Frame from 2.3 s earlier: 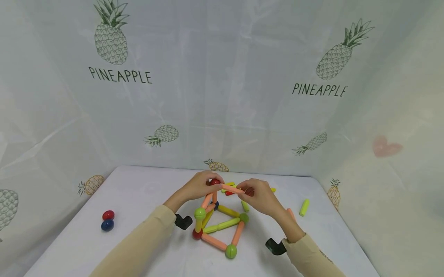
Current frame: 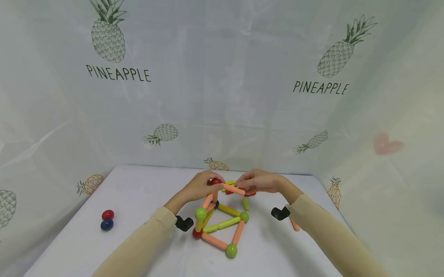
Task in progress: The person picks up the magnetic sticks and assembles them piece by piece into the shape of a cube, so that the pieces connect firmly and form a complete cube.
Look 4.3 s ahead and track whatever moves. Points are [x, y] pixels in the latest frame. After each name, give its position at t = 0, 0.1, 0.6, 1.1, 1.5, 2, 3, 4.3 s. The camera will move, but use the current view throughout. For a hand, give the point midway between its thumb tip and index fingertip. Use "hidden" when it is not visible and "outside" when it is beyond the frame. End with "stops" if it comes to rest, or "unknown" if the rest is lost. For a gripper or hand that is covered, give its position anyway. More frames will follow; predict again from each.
left hand: [225, 188] [224, 188] [224, 188] [225, 188] [225, 188] [224, 183] [121, 213] [112, 226]
right hand: [237, 188] [239, 188] [247, 188] [243, 195] stops

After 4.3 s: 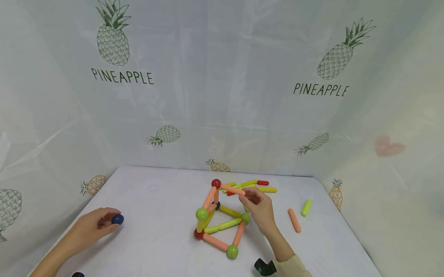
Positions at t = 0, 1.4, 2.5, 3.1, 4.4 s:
blue magnetic ball: [117, 219] [178, 184] [216, 178] [236, 183] [246, 193]
left hand: [116, 225] [177, 189] [215, 182] [236, 187] [248, 196]

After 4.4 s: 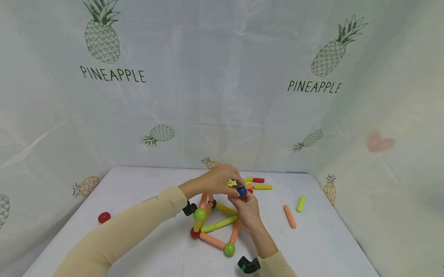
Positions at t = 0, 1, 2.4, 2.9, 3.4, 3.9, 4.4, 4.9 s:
orange magnetic stick: [289, 216] [289, 216] [289, 215] [263, 208] [244, 207] stops
left hand: [243, 194] [219, 189] [221, 188] stops
right hand: [231, 195] [231, 194] [292, 217] [262, 211] [245, 211] stops

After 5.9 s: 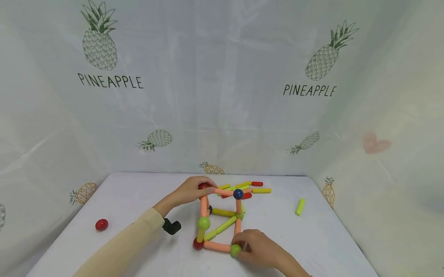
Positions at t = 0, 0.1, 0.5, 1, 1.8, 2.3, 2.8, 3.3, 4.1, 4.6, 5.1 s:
magnetic stick and ball frame: [220, 221] [222, 220] [217, 221] [213, 221] [207, 217] [205, 217] [200, 217] [202, 217] [202, 219] [199, 212] [202, 209]
orange magnetic stick: [222, 192] [219, 192] [208, 197] [205, 202] [196, 194] [195, 191] [199, 189] [206, 191] [204, 192] [212, 190] [217, 190]
blue magnetic ball: [238, 194] [236, 192] [222, 191] [213, 192] [204, 182] [204, 181] [214, 185] [221, 190] [222, 193] [227, 199] [227, 202]
orange magnetic stick: [239, 206] [237, 204] [224, 200] [211, 203] [205, 194] [206, 194] [215, 199] [220, 202] [220, 204] [223, 208] [225, 211]
left hand: [216, 193] [214, 194] [203, 200] [202, 203] [194, 197] [192, 195] [195, 192] [201, 193] [199, 235] [178, 212] [179, 197]
right hand: [234, 256] [238, 253] [242, 236] [234, 224] [229, 225] [227, 231] [224, 236] [221, 193] [222, 196] [226, 204] [225, 207]

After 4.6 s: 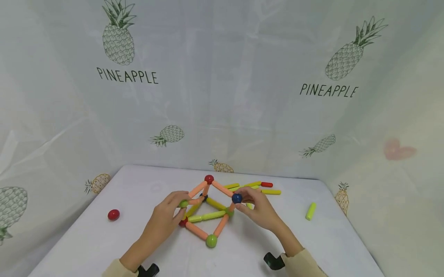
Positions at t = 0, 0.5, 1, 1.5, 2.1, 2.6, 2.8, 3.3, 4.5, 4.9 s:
magnetic stick and ball frame: [209, 209] [211, 207] [211, 206] [211, 204] [213, 204] [213, 204] [213, 204] [225, 209] [233, 211] [233, 211]
orange magnetic stick: [223, 189] [227, 189] [224, 184] [223, 182] [225, 182] [226, 183] [227, 185] [241, 189] [249, 191] [249, 191]
blue magnetic ball: [237, 199] [237, 201] [236, 196] [234, 194] [236, 194] [236, 194] [237, 196] [253, 202] [261, 204] [261, 205]
orange magnetic stick: [232, 207] [235, 210] [234, 208] [234, 207] [236, 208] [236, 208] [236, 209] [250, 215] [257, 218] [257, 218]
left hand: [188, 208] [189, 194] [192, 195] [192, 192] [197, 188] [198, 186] [198, 187] [212, 191] [220, 188] [227, 192]
right hand: [236, 204] [235, 206] [234, 200] [233, 198] [235, 199] [235, 199] [236, 201] [251, 207] [261, 209] [261, 209]

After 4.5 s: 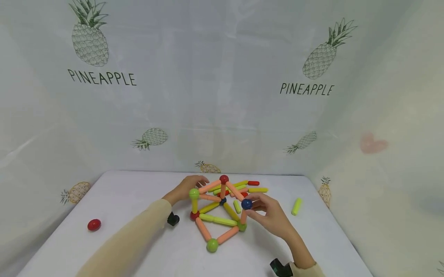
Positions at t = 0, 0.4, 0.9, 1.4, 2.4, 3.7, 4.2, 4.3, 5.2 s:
yellow magnetic stick: [214, 188] [213, 186] [198, 187] [181, 176] [228, 212] stops
left hand: [206, 190] [213, 194] [197, 190] [175, 183] [223, 221] [225, 220] [211, 207] [197, 202] [92, 230]
right hand: [246, 208] [246, 209] [245, 209] [245, 209] [245, 208] [238, 214] stops

